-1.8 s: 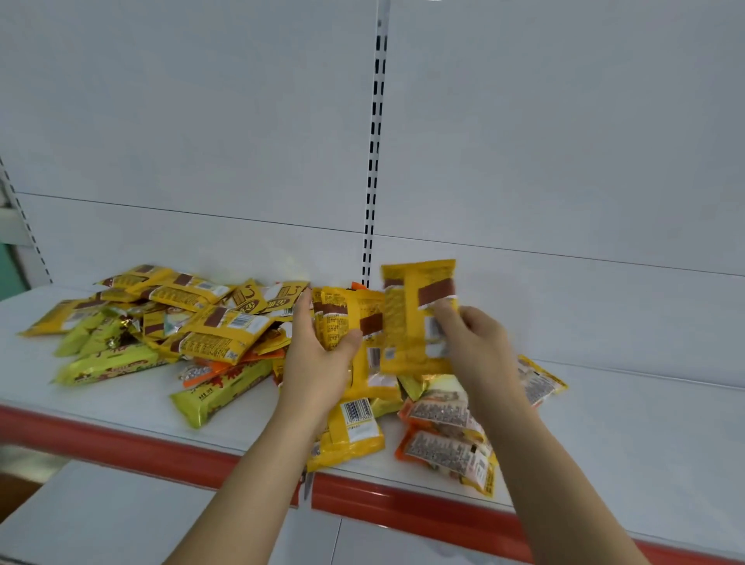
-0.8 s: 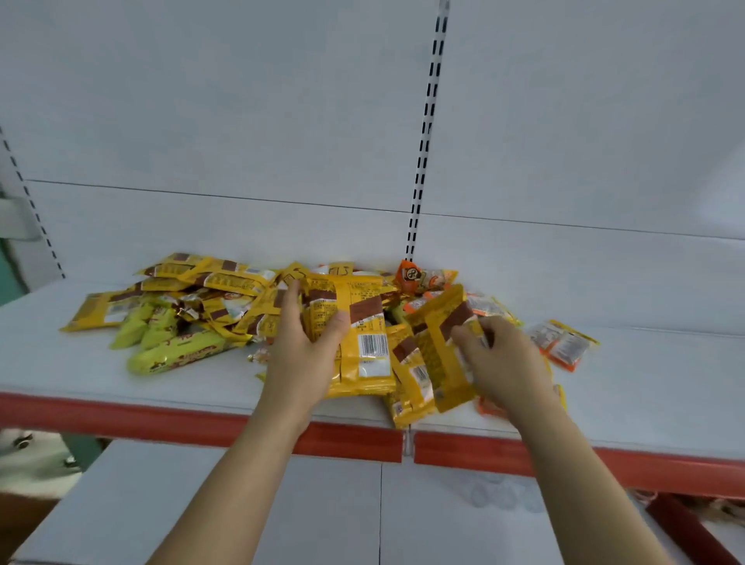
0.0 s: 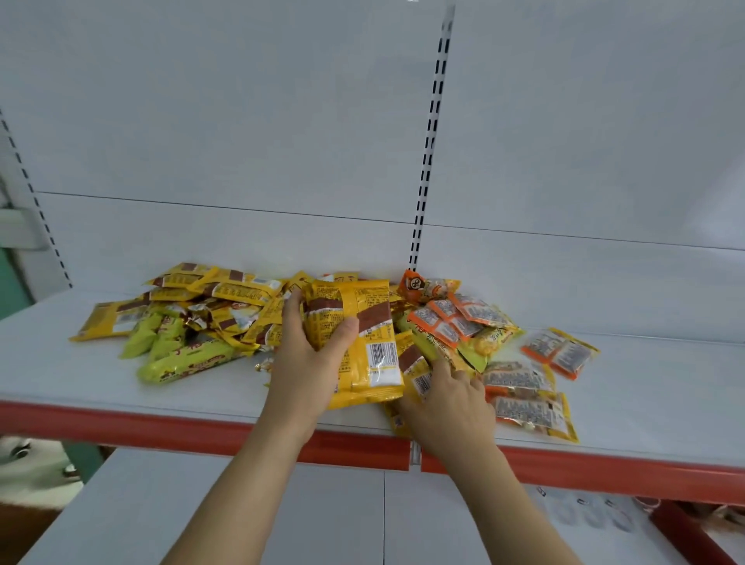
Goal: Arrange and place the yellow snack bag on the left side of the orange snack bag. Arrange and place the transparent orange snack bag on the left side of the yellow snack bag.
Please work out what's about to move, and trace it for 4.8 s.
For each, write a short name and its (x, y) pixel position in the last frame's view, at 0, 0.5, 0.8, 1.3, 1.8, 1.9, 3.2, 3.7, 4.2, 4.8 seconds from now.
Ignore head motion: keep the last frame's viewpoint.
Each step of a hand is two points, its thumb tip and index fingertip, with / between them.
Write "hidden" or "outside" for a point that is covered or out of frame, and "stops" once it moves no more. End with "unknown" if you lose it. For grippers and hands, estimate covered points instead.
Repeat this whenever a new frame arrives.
stack of yellow snack bags: (355, 343) (377, 352) (467, 366) outside outside outside outside outside stops
yellow snack bag: (357, 340) (377, 351) hidden hidden hidden hidden hidden hidden hidden hidden
yellow snack bag: (410, 375) (462, 329) (508, 369) outside outside outside outside outside outside hidden
left hand: (354, 312)/(301, 279) (389, 320)/(329, 284) (512, 334)/(440, 292) outside outside outside outside outside outside (596, 384)/(555, 349)
right hand: (399, 384)/(434, 367) (486, 324)/(492, 312) (525, 365)/(529, 339) outside outside outside outside outside outside (629, 368)/(614, 322)

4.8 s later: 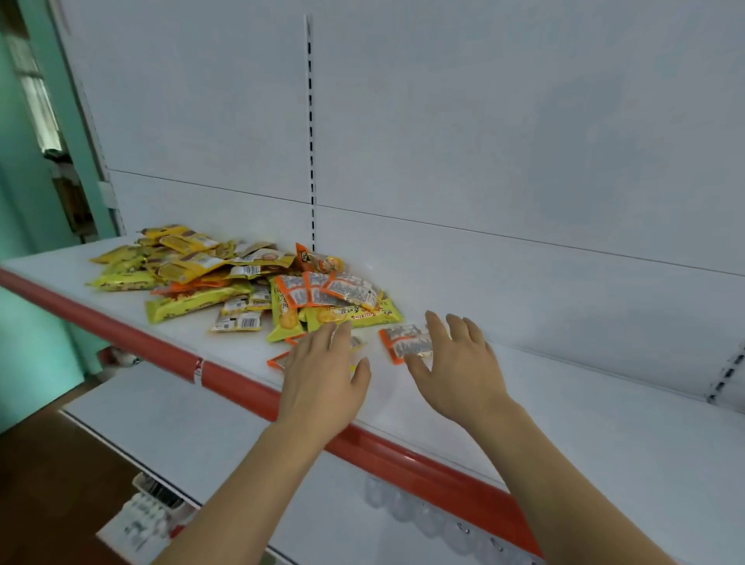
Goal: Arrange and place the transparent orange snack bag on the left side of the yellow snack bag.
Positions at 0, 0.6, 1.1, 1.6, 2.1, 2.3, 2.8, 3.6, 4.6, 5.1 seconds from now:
bunch of transparent orange snack bags: (406, 343) (411, 331) (339, 304) (313, 304) (328, 293) (315, 294) (308, 299) (309, 304) (300, 289) (296, 291)
transparent orange snack bag: (318, 342) (318, 342) (318, 342) (355, 319) (317, 289) (307, 295) (295, 298) hidden hidden hidden
transparent orange snack bag: (305, 365) (305, 365) (305, 365) (305, 365) (305, 365) (305, 365) (347, 315) (295, 297) (281, 281) hidden
transparent orange snack bag: (352, 290) (352, 290) (352, 290) (352, 290) (352, 290) (352, 290) (352, 290) (352, 289) (298, 278) (283, 277)
left hand: (362, 355)/(345, 318) (386, 322)/(379, 306) (320, 279)/(319, 273) (288, 282)/(295, 281) (322, 277)/(317, 264) (298, 272)/(293, 255) (291, 274)/(285, 258) (292, 276)/(286, 260) (285, 266)/(266, 250) (271, 264)/(260, 248)
right hand: (409, 351)/(431, 310) (425, 336)/(417, 326) (365, 327)/(377, 298) (362, 316)/(373, 299) (309, 318)/(328, 294) (324, 333)/(340, 304) (339, 324)/(345, 303) (354, 305)/(371, 276) (333, 296)/(336, 269) (344, 282)/(343, 255)

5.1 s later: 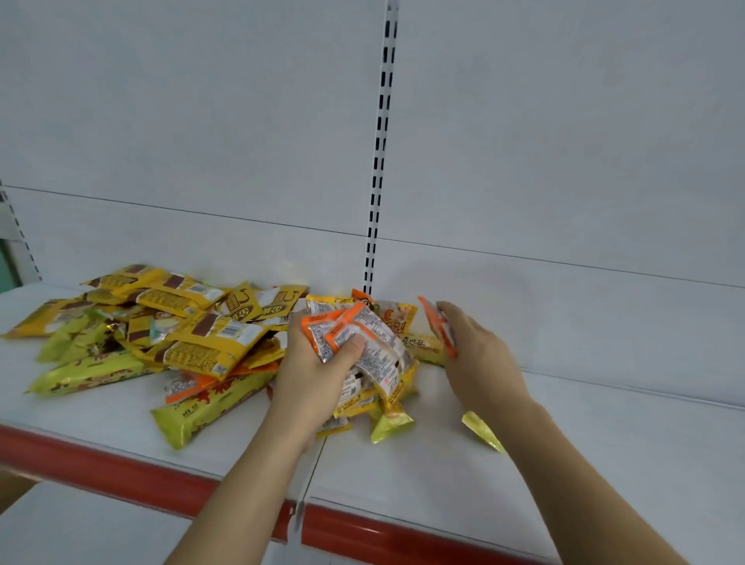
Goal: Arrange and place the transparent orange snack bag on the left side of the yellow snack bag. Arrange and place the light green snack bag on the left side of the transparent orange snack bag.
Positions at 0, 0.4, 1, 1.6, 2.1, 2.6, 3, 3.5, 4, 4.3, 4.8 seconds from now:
bunch of transparent orange snack bags: (359, 351) (451, 341) (736, 405) (699, 406) (718, 404) outside stops
light green snack bag: hidden hidden (483, 392) (483, 392) (483, 392) (483, 392) (483, 392) (479, 371) (371, 340) (330, 354) (334, 350)
light green snack bag: hidden (349, 367) (349, 367) (349, 367) (349, 367) (349, 367) (349, 367) (349, 367) (363, 364) (372, 363) (373, 355)
left hand: (360, 334)/(332, 310) (467, 297)/(458, 296) outside outside/(740, 397) outside/(727, 370) (630, 390)/(593, 342) (472, 396)/(455, 362) (453, 371)/(453, 349) (381, 315)/(369, 305) (339, 332)/(320, 305) (379, 318)/(336, 293)
right hand: (450, 342)/(438, 306) (495, 361)/(495, 309) outside outside outside (696, 435)/(684, 370) (495, 418)/(507, 368) (487, 399)/(489, 373) (427, 365)/(420, 340) (359, 383)/(381, 381) (381, 355)/(373, 355)

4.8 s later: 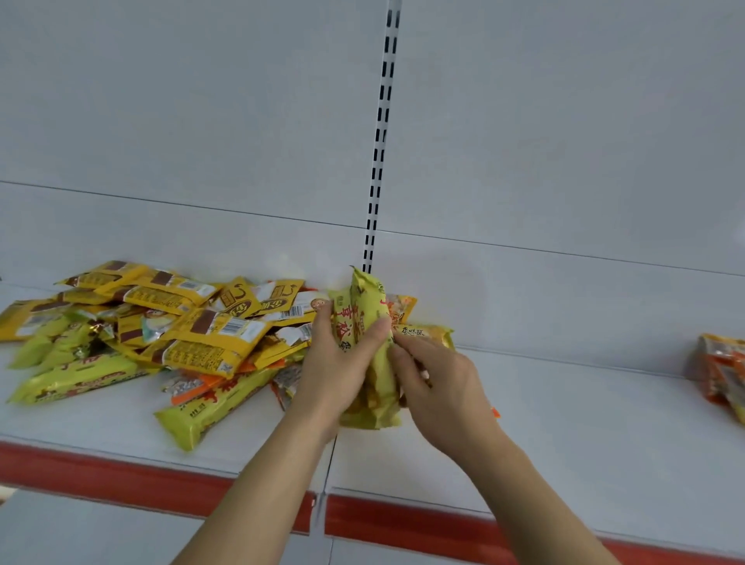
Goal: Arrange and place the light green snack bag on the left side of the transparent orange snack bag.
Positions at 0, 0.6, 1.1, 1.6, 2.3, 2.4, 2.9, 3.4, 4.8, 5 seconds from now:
light green snack bag: (343, 344) (342, 347) (355, 353) (359, 336) (360, 350) (354, 352) (343, 359) (372, 360) (614, 394) (625, 393)
light green snack bag: (376, 347) (361, 347) (376, 351) (371, 338) (363, 349) (357, 351) (346, 360) (376, 358) (589, 387) (592, 393)
light green snack bag: hidden (399, 351) (410, 334) (407, 296) (384, 318) (377, 320) (369, 329) (401, 326) (661, 393) (657, 384)
light green snack bag: (425, 335) (425, 335) (425, 335) (425, 335) (425, 335) (421, 336) (414, 331) (455, 320) (685, 381) (686, 383)
left hand: (395, 309)/(340, 287) (386, 319)/(339, 296) (391, 317)/(368, 300) (392, 293)/(347, 268) (397, 316)/(342, 270) (388, 320)/(335, 274) (380, 331)/(327, 280) (414, 328)/(360, 275) (604, 363)/(561, 340) (604, 367)/(567, 345)
right hand: (394, 346)/(384, 346) (399, 346)/(395, 332) (416, 345)/(416, 347) (417, 319)/(421, 305) (440, 323)/(421, 307) (444, 331)/(436, 310) (445, 340)/(444, 329) (472, 329)/(453, 319) (664, 387)/(681, 364) (668, 394)/(654, 393)

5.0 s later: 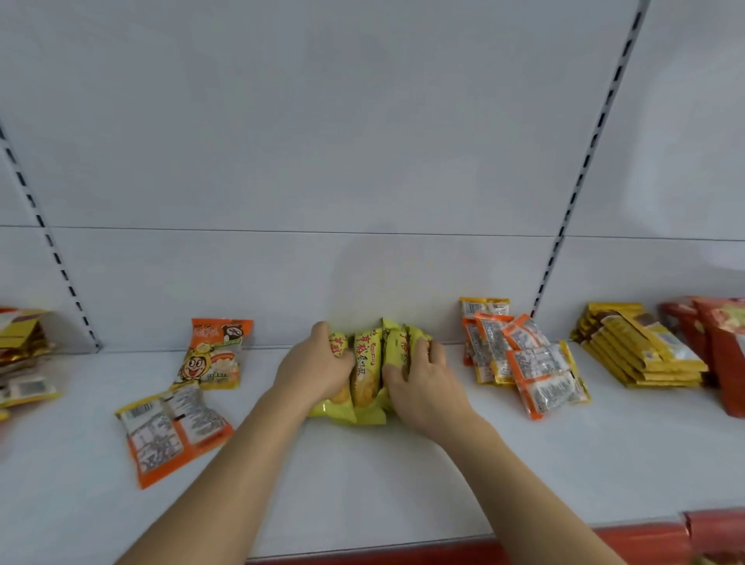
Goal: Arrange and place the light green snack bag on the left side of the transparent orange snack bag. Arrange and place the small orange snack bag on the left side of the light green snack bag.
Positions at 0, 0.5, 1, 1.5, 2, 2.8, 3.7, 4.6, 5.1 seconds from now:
transparent orange snack bag: (173, 431) (173, 431) (173, 431) (126, 403) (40, 395) hidden hidden hidden hidden
small orange snack bag with cartoon face: (214, 352) (214, 352) (214, 352) (214, 352) (205, 339) outside outside outside outside
left hand: (352, 349)/(329, 329) (353, 335)/(313, 301) (185, 388)/(152, 380) (129, 366)/(142, 373) (29, 372)/(33, 364) outside outside outside outside
right hand: (400, 368)/(403, 367) (381, 345)/(397, 315) (180, 412)/(209, 364) (146, 389)/(140, 371) (202, 346)/(211, 320) outside outside (17, 404)/(24, 391) outside

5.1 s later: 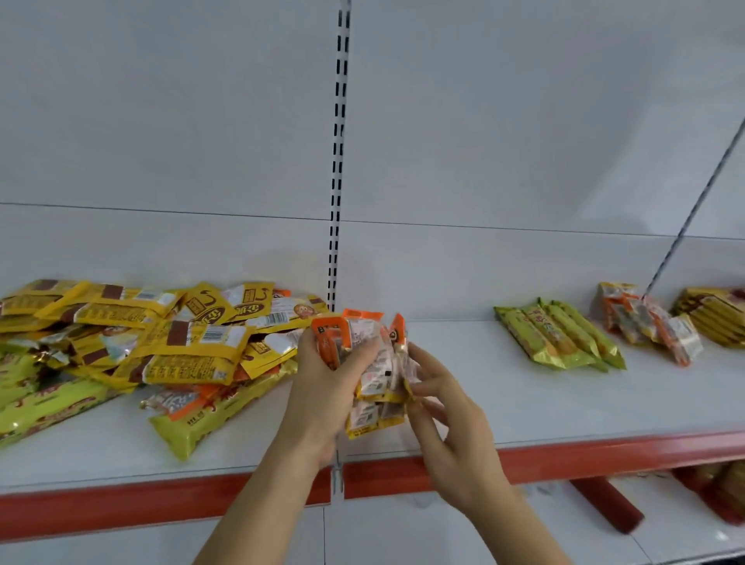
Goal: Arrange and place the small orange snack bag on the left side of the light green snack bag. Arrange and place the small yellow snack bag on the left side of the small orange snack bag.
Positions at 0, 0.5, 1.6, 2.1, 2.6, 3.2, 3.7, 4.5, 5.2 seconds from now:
small orange snack bag with cartoon face: (333, 345) (533, 350) (659, 330) (662, 338) (662, 338) hidden hidden hidden hidden
transparent orange snack bag: (372, 402) (587, 420) (722, 385) outside outside hidden hidden hidden hidden
transparent orange snack bag: (378, 355) (608, 363) (742, 344) outside outside hidden hidden hidden hidden
small yellow snack bag with clear window: (286, 312) (286, 312) (286, 312) (286, 312) (286, 312) (286, 312) (269, 323) (214, 259) (246, 259)
left hand: (377, 340)/(349, 321) (589, 347)/(539, 326) (686, 334)/(624, 315) (706, 343)/(660, 310) (649, 355)/(586, 328) (363, 387)/(307, 356) (249, 345)/(215, 333) (218, 270)/(228, 298) (239, 254)/(249, 263)
right hand: (415, 397)/(406, 391) (606, 385)/(599, 388) (725, 351)/(729, 316) outside/(739, 321) (686, 363)/(650, 319) (393, 377)/(384, 318) (280, 335)/(266, 293) (252, 311)/(238, 286) (247, 280)/(249, 283)

